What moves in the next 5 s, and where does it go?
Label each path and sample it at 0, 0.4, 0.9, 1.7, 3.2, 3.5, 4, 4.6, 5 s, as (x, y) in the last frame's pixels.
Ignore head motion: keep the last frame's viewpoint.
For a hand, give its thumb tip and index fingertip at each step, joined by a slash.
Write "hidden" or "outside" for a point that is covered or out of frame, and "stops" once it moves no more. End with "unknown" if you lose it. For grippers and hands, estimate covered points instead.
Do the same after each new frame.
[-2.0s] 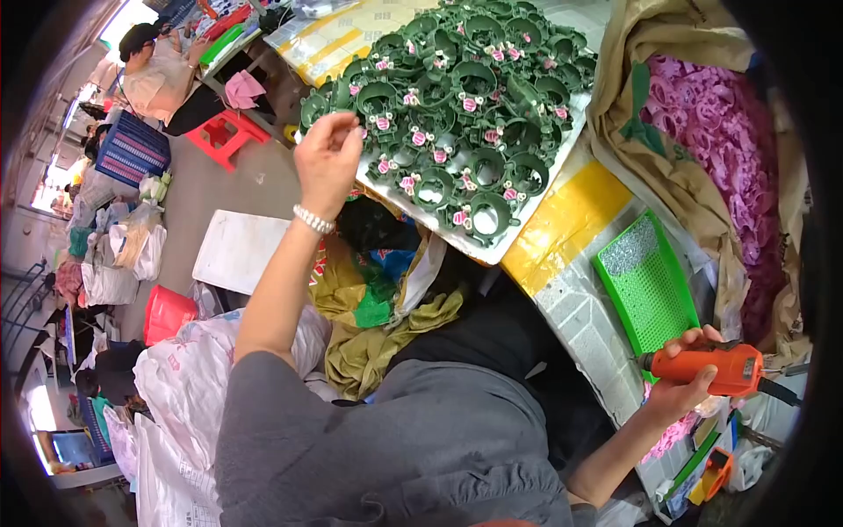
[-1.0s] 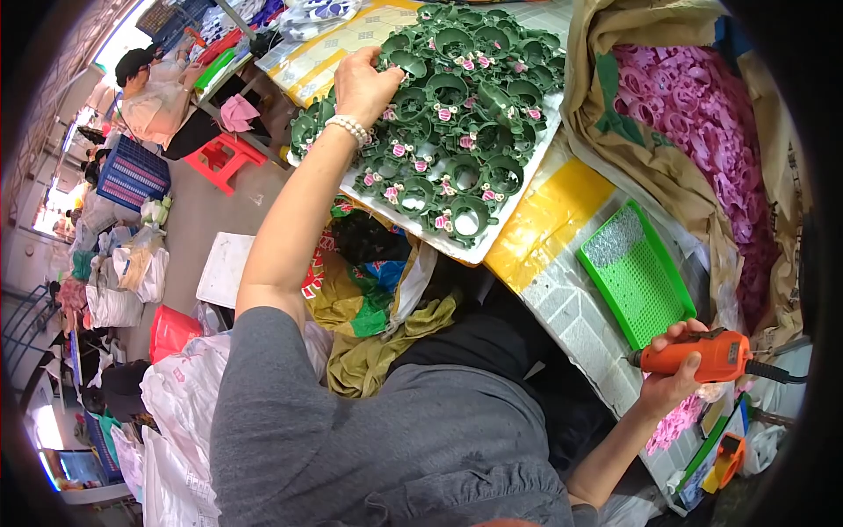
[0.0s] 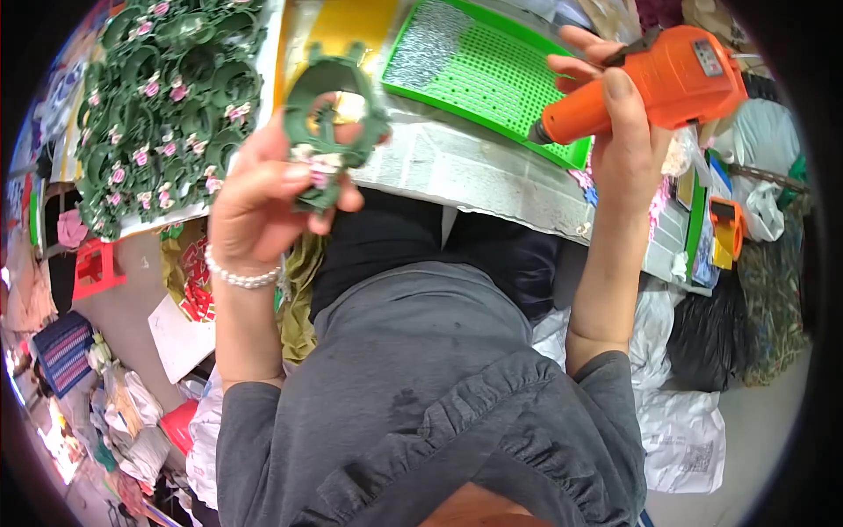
orange electric screwdriver: (645, 87) (632, 75) (626, 88) (654, 151) (614, 201) (642, 176) (642, 83) (632, 86) (637, 89)
green plastic toy shell: (329, 125) (462, 158) (469, 148) (477, 148) (477, 153) (482, 158) stops
left hand: (299, 172)/(335, 97) (459, 191)/(468, 141) (474, 182)/(470, 136) (481, 180)/(469, 134) (481, 181)/(473, 144) (485, 189)/(481, 153) (484, 194)/(477, 155) stops
right hand: (618, 70)/(596, 42) (634, 73)/(575, 47) (658, 98)/(576, 55) (748, 243)/(649, 81) (673, 281)/(571, 131) (737, 325)/(639, 101) (673, 93)/(590, 41) (660, 98)/(585, 50) (669, 103)/(590, 49)

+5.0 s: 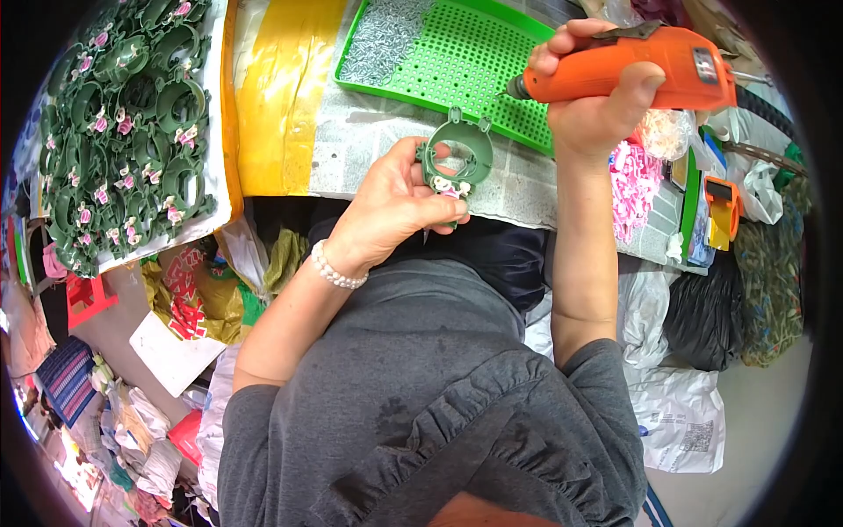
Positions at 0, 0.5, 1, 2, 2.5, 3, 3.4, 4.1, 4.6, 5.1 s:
orange electric screwdriver: (632, 71) (641, 187) (611, 200) (645, 178) (648, 141) (626, 131) (624, 130) (620, 129) (626, 131) (646, 61)
green plastic toy shell: (457, 159) (463, 156) (459, 156) (441, 166) (219, 255) hidden hidden hidden hidden hidden
green plastic toy shell: hidden hidden hidden hidden hidden (84, 149) (84, 149) (80, 151) (71, 161) (269, 157)
left hand: (461, 201)/(451, 154) (467, 194)/(455, 151) (469, 200)/(456, 158) (451, 209)/(441, 159) (237, 279)/(216, 256) (128, 275)/(110, 277) (87, 187)/(55, 179) (89, 172)/(61, 151) (91, 170)/(56, 168) (301, 193)/(296, 143)
right hand: (671, 89)/(574, 24) (737, 306)/(648, 111) (684, 296)/(561, 125) (742, 270)/(651, 92) (712, 191)/(614, 64) (666, 156)/(579, 62) unknown

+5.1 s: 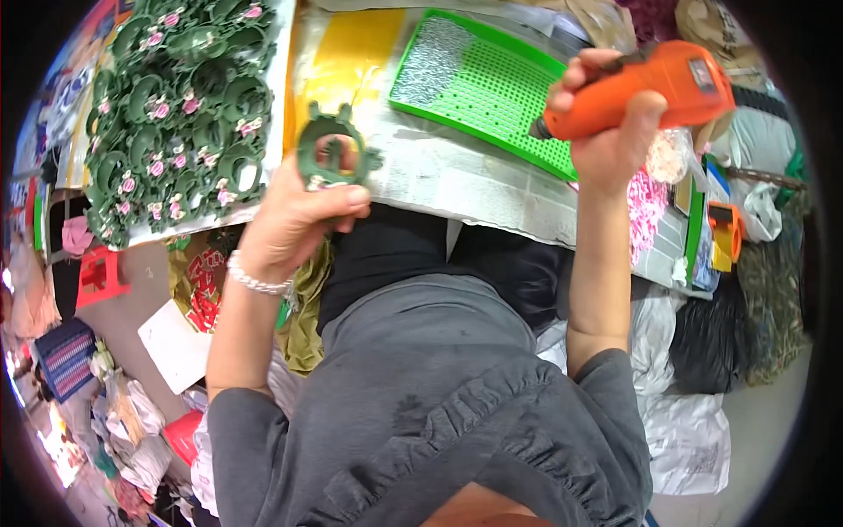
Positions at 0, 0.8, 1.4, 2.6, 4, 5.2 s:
orange electric screwdriver: (639, 92) (620, 74) (641, 90) (619, 178) (623, 89) (621, 198)
green plastic toy shell: (333, 155) (465, 155) (469, 154) (474, 152) (484, 166) (491, 164)
left hand: (361, 188)/(354, 149) (478, 188)/(471, 148) (477, 190)/(466, 149) (481, 187)/(479, 153) (486, 207)/(480, 155) (491, 199)/(485, 163)
right hand: (662, 108)/(590, 58) (631, 69)/(578, 47) (680, 96)/(624, 52) (672, 251)/(574, 121) (634, 86)/(581, 54) (683, 272)/(591, 133)

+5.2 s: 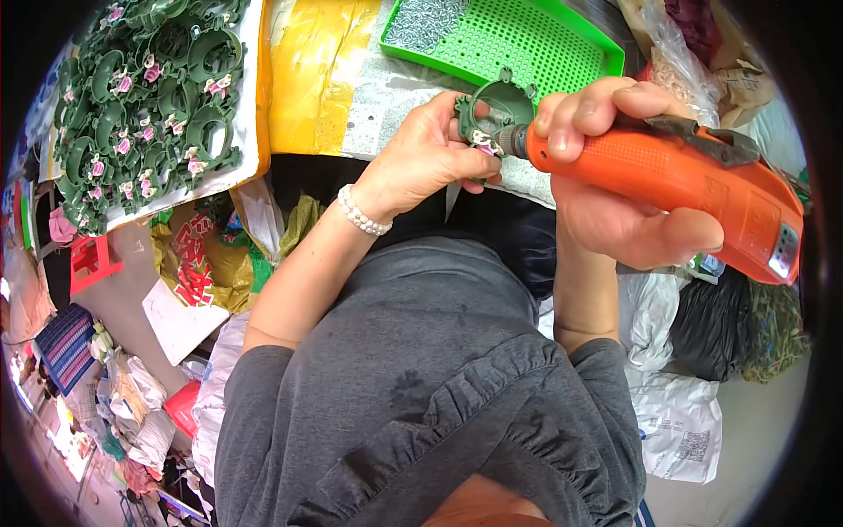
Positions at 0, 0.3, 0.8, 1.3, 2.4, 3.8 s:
orange electric screwdriver: (665, 182) (655, 168) (632, 170) (707, 167) (672, 148) (673, 157)
green plastic toy shell: (499, 119) (498, 118) (475, 114) (343, 196) hidden hidden
green plastic toy shell: (83, 153) (83, 153) (83, 153) (83, 153) (83, 153) (69, 227)
left hand: (500, 159)/(492, 118) (500, 160)/(494, 120) (496, 154)/(487, 117) (349, 241)/(337, 187) (115, 166)/(100, 172) (161, 160)/(113, 152)
right hand: (718, 277)/(641, 98) (703, 261)/(613, 88) (696, 285)/(617, 92) (759, 247)/(706, 99) (701, 181)/(642, 80) (697, 185)/(641, 90)

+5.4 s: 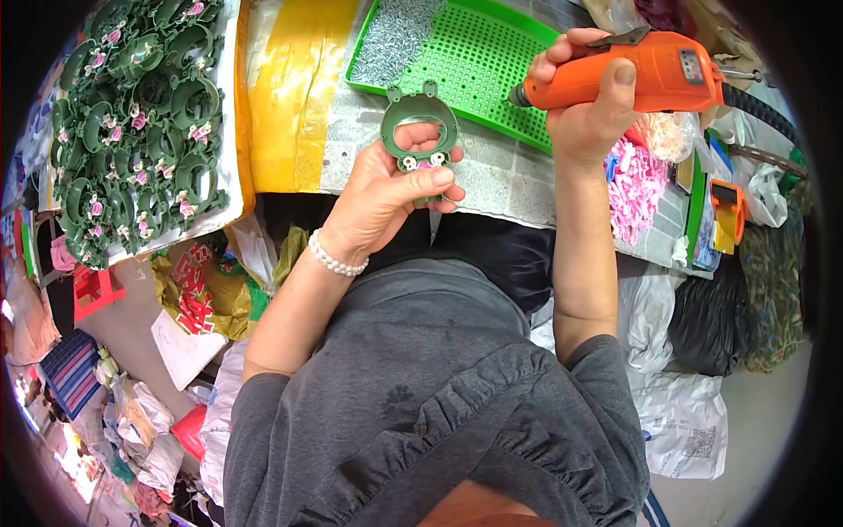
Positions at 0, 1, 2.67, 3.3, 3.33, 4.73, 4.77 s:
orange electric screwdriver: (624, 75) (592, 202) (628, 81) (618, 31) (620, 28) outside outside
green plastic toy shell: (419, 134) (435, 139) (395, 161) (349, 181) (348, 178) (281, 207) (266, 211)
left hand: (448, 174)/(442, 129) (456, 177)/(453, 140) (421, 198)/(405, 126) (369, 209)/(355, 140) (368, 209)/(355, 140) (294, 236)/(298, 168) (283, 245)/(283, 176)
right hand: (629, 69)/(576, 35) (701, 268)/(589, 96) (642, 40)/(621, 5) (598, 5)/outside (600, 8)/outside (352, 189)/(348, 162) (342, 194)/(338, 164)

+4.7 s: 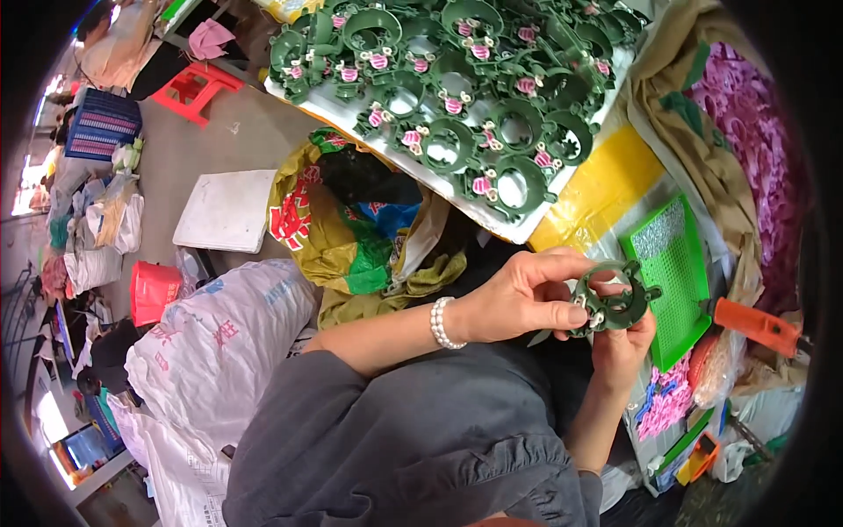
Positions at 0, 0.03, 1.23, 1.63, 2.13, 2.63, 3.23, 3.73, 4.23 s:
green plastic toy shell: (610, 298) (608, 294) (509, 253) (505, 261) (494, 269) (503, 267) (530, 257) (600, 296) (605, 313)
left hand: (588, 312)/(609, 274) (581, 312)/(604, 272) (472, 277)/(513, 229) (474, 276)/(516, 234) (465, 277)/(501, 245) (472, 281)/(504, 243) (495, 281)/(524, 243) (573, 312)/(572, 293) (579, 328)/(592, 298)
right hand: (614, 312)/(609, 287) (612, 310)/(607, 284) (561, 132)/(566, 125) (548, 175)/(553, 162) (539, 161)/(541, 145) (528, 17)/outside (535, 313)/(560, 237) (621, 284)/(617, 271) (621, 305)/(616, 295)

